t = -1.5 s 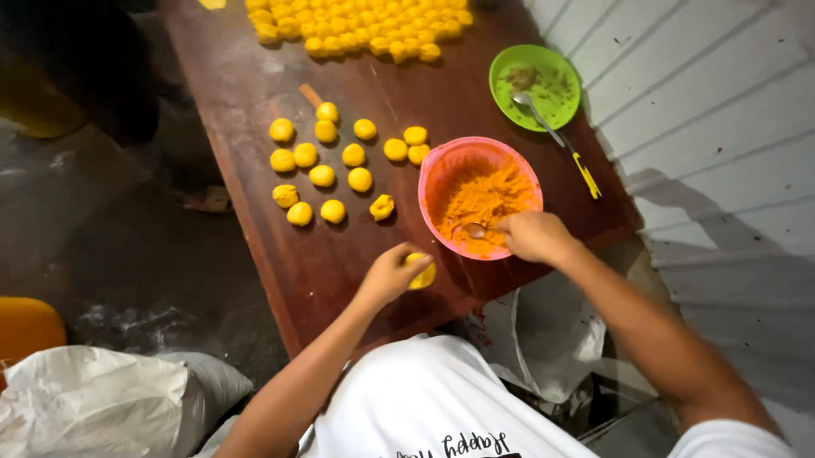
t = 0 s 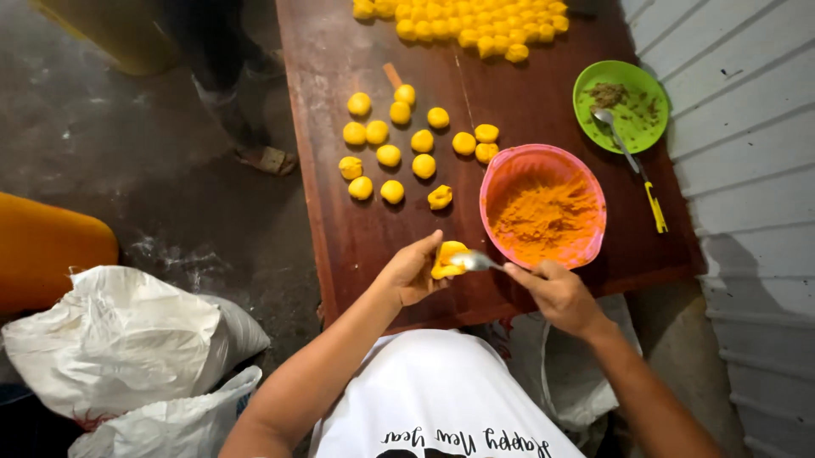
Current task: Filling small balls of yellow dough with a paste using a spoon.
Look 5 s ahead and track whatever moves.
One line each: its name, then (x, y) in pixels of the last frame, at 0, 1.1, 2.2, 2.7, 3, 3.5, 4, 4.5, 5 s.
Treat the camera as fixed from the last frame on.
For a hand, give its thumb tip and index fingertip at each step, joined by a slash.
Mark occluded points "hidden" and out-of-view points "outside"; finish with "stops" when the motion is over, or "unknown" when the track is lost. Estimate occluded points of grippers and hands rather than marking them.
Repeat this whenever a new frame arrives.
metal spoon: (489, 263) (552, 243) (552, 243) (552, 243) (552, 243) (552, 243) (552, 243) (552, 243) (533, 247)
yellow dough ball: (447, 260) (443, 275) (411, 270) (428, 283) (469, 162) stops
yellow dough ball: (439, 197) (439, 197) (439, 197) (439, 197) (444, 195) (452, 191) (398, 250) (393, 263) (387, 275)
left hand: (437, 230)/(452, 250) (441, 289)/(439, 263) (407, 279)/(409, 278) (429, 291)/(426, 270) (471, 176)/(465, 160) (444, 212)/(453, 190) (403, 267)/(403, 239) (438, 235)/(432, 198) (429, 227)/(422, 194)
right hand: (530, 280)/(506, 267) (452, 280)/(449, 264) (417, 280)/(413, 272) (474, 283)/(465, 267) (483, 283)/(474, 269) (483, 280)/(475, 267) (489, 278)/(481, 266) (485, 278)/(477, 265) (541, 258)/(549, 251)

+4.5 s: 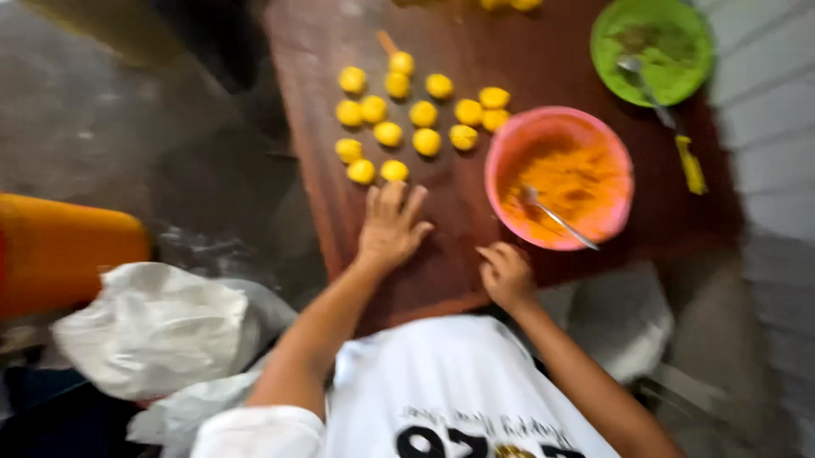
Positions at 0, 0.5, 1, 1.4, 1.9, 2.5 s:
metal spoon: (558, 219) (535, 221) (552, 202) (555, 218) (561, 213) (474, 246)
yellow dough ball: (386, 257) (382, 268) (388, 254) (393, 243) (422, 247) (435, 242)
left hand: (432, 221)/(421, 183) (423, 213)/(411, 179) (394, 245)/(385, 219) (395, 252)/(385, 243) (415, 241)/(415, 228) (417, 225)/(438, 229)
right hand: (488, 258)/(477, 246) (544, 232)/(552, 224) (572, 225)/(573, 228) (564, 226)/(563, 218) (569, 216)/(580, 221) (508, 261)/(478, 245)

